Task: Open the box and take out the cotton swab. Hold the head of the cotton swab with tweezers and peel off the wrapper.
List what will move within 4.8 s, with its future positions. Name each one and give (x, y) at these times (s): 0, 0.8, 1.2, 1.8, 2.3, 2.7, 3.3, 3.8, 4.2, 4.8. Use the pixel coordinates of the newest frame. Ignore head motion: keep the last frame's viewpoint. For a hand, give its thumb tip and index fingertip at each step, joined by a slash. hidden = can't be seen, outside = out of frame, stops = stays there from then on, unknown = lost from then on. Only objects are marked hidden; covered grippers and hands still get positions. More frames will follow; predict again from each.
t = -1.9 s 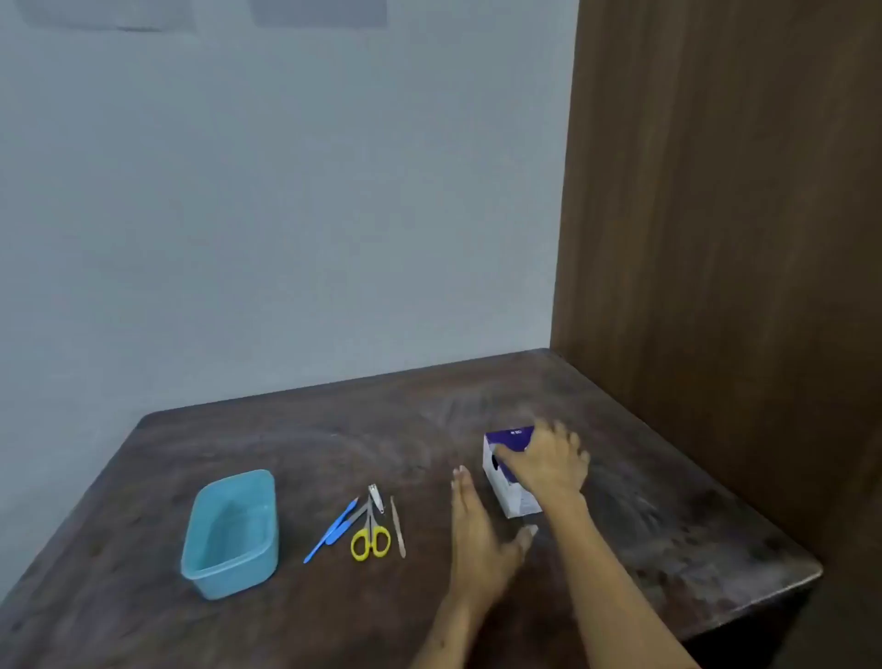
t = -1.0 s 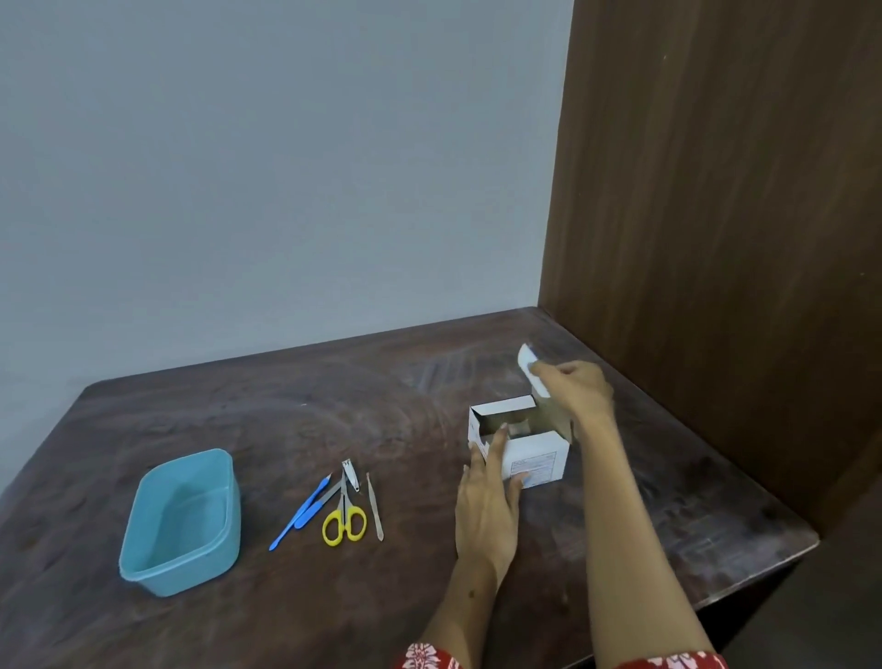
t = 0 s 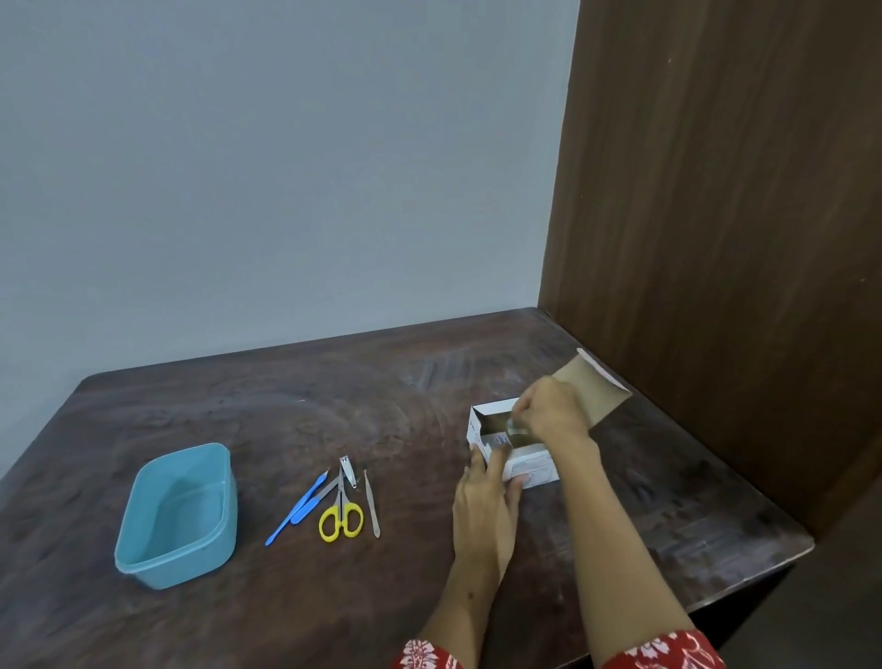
small white cotton swab: hidden (495, 406) (632, 362) (547, 385) (512, 417) (422, 435) (386, 437) (360, 438) (329, 453) (334, 466)
metal tweezers: (372, 503) (372, 503) (372, 503) (372, 503) (372, 503) (369, 497) (364, 488) (345, 431) (324, 455) (328, 478)
left hand: (521, 474)/(511, 441) (520, 473)/(473, 422) (523, 472)/(469, 424) (523, 473)/(481, 433) (521, 471)/(483, 436) (383, 517)/(392, 461) (326, 522)/(330, 484) (329, 475)/(321, 449) (319, 492)/(323, 458) (321, 487)/(321, 471)
right hand: (522, 416)/(520, 412) (512, 403)/(508, 409) (629, 382)/(631, 363) (545, 383)/(546, 387) (494, 430)/(514, 412) (438, 446)/(422, 437) (379, 498)/(384, 496) (355, 451)/(352, 448) (334, 470)/(326, 459) (335, 479)/(343, 451)

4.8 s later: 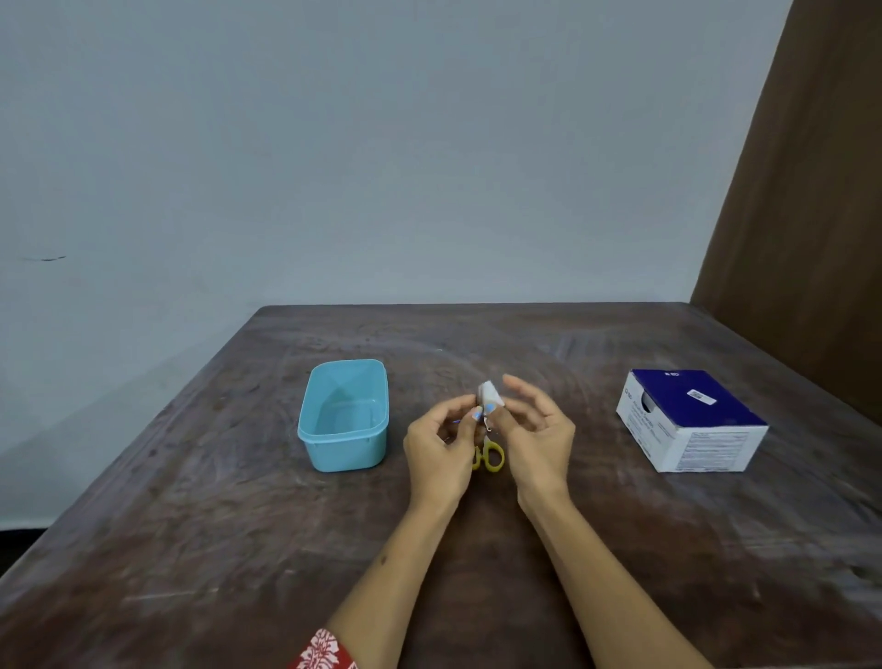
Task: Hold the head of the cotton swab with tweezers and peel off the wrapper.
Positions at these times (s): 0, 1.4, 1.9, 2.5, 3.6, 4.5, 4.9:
metal tweezers: (481, 406) (490, 394) (479, 390) (475, 387) (479, 388) (482, 390) (494, 389)
left hand: (472, 414)/(478, 395) (476, 422)/(483, 403) (483, 423)/(485, 409) (470, 424)/(479, 409) (478, 426)/(485, 408) (486, 429)/(490, 413) (489, 430)/(497, 415)
right hand: (488, 409)/(502, 380) (480, 406)/(488, 395) (502, 397)/(503, 385) (476, 411)/(479, 396) (481, 404)/(476, 398) (481, 402)/(477, 395) (490, 401)/(488, 392)

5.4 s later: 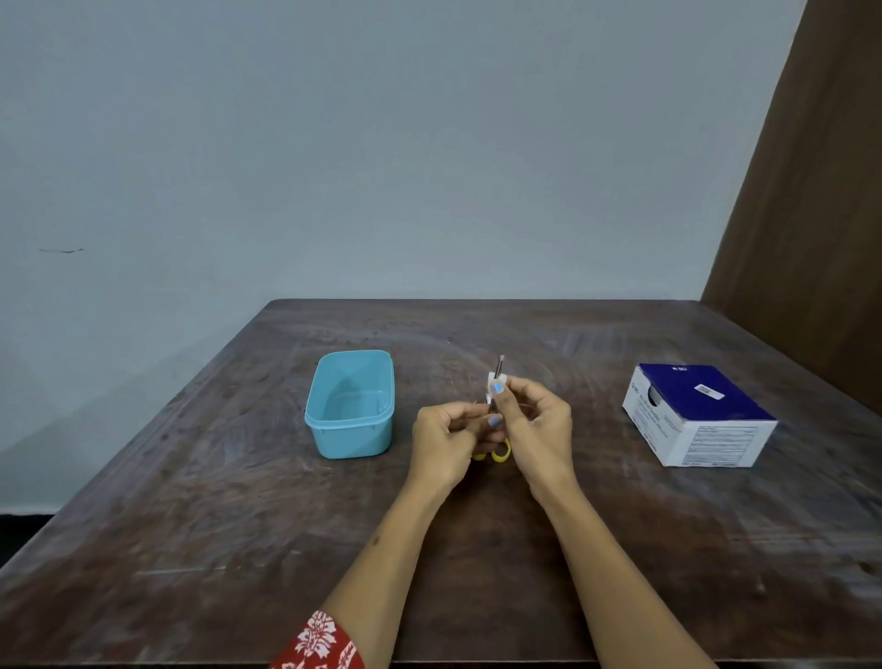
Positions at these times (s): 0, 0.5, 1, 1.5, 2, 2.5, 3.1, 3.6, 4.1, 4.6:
small white cotton swab: (496, 383) (490, 387) (492, 388) (495, 388) (493, 384) (491, 391) (511, 384) (514, 383) (521, 379) (502, 386)
metal tweezers: (496, 382) (494, 375) (498, 378) (499, 380) (494, 377) (492, 376) (511, 384) (514, 388) (517, 391) (504, 378)
right hand: (493, 386)/(490, 383) (487, 389)/(488, 389) (488, 388)/(491, 388) (488, 385)/(492, 388) (488, 380)/(491, 382) (489, 391)/(489, 391) (507, 385)/(508, 387) (510, 379)/(512, 385) (517, 377)/(519, 383) (500, 385)/(501, 392)

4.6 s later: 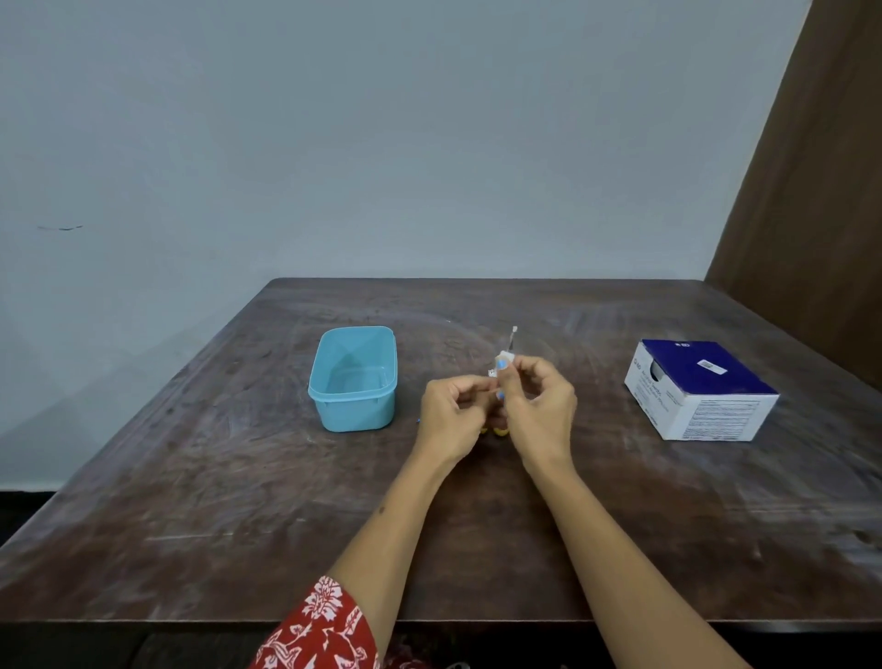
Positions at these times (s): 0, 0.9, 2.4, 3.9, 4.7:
small white cotton swab: (504, 360) (497, 363) (501, 360) (503, 352) (520, 345)
metal tweezers: (507, 352) (501, 349) (506, 353) (503, 364) (512, 373)

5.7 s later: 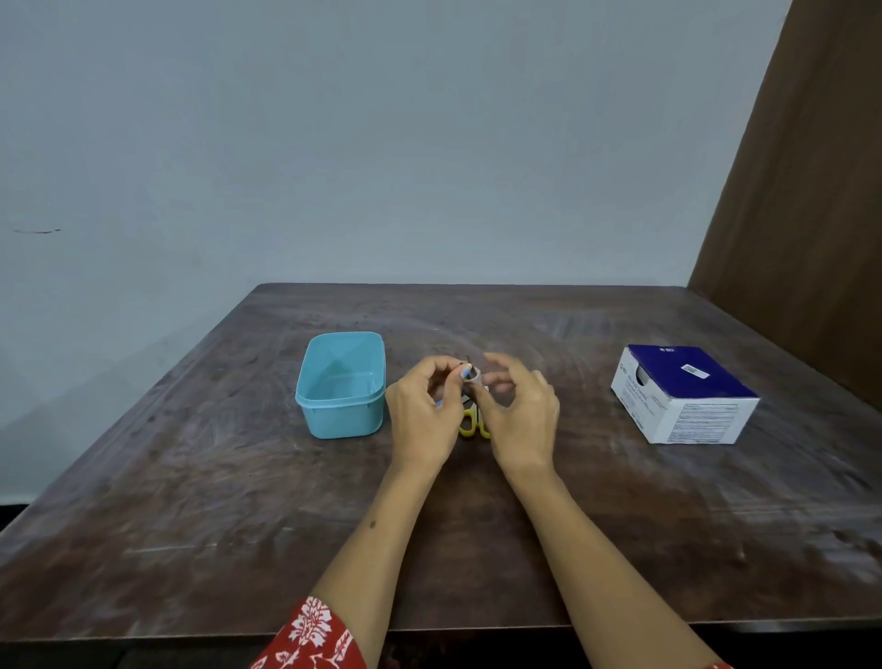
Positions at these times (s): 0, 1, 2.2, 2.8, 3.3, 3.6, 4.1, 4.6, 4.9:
metal tweezers: (470, 370) (471, 376) (467, 374) (467, 374) (465, 374) (466, 377) (465, 376) (471, 367) (450, 360)
right hand: (467, 383)/(480, 358) (469, 388)/(496, 357) (467, 391)/(491, 347) (466, 391)/(490, 352) (468, 397)/(487, 362) (466, 389)/(470, 382) (463, 392)/(467, 387) (472, 386)/(472, 378) (477, 388)/(470, 378)

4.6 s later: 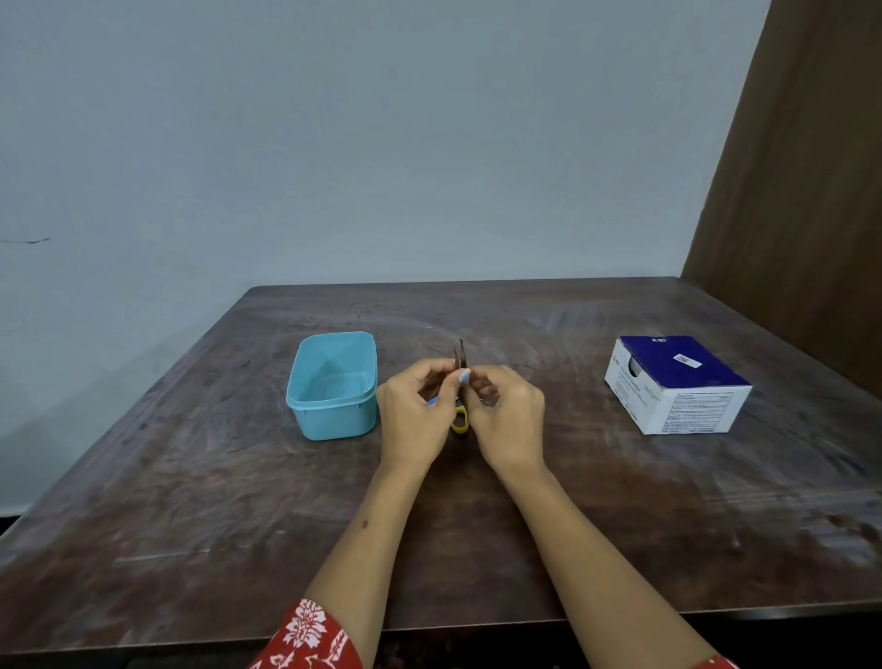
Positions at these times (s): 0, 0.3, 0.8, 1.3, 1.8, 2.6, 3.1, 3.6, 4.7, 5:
small white cotton swab: (464, 377) (466, 379) (475, 363) (468, 367) (473, 363) (483, 356) (475, 362) (493, 352) (475, 361) (477, 359)
metal tweezers: (462, 364) (440, 358) (456, 361) (468, 362) (470, 361) (477, 377) (471, 381) (484, 379) (477, 363) (477, 364)
left hand: (461, 370)/(457, 363) (442, 358)/(440, 360) (453, 379)/(450, 357) (451, 390)/(463, 361) (456, 389)/(465, 364) (465, 398)/(473, 382) (460, 388)/(470, 370) (471, 396)/(479, 381) (461, 389)/(469, 373) (463, 390)/(471, 374)
right hand: (464, 383)/(463, 375) (469, 385)/(462, 375) (479, 374)/(471, 356) (468, 375)/(464, 357) (471, 370)/(476, 356) (481, 364)/(480, 356) (475, 365)/(475, 360) (489, 355)/(492, 349) (473, 366)/(474, 362) (474, 362)/(474, 357)

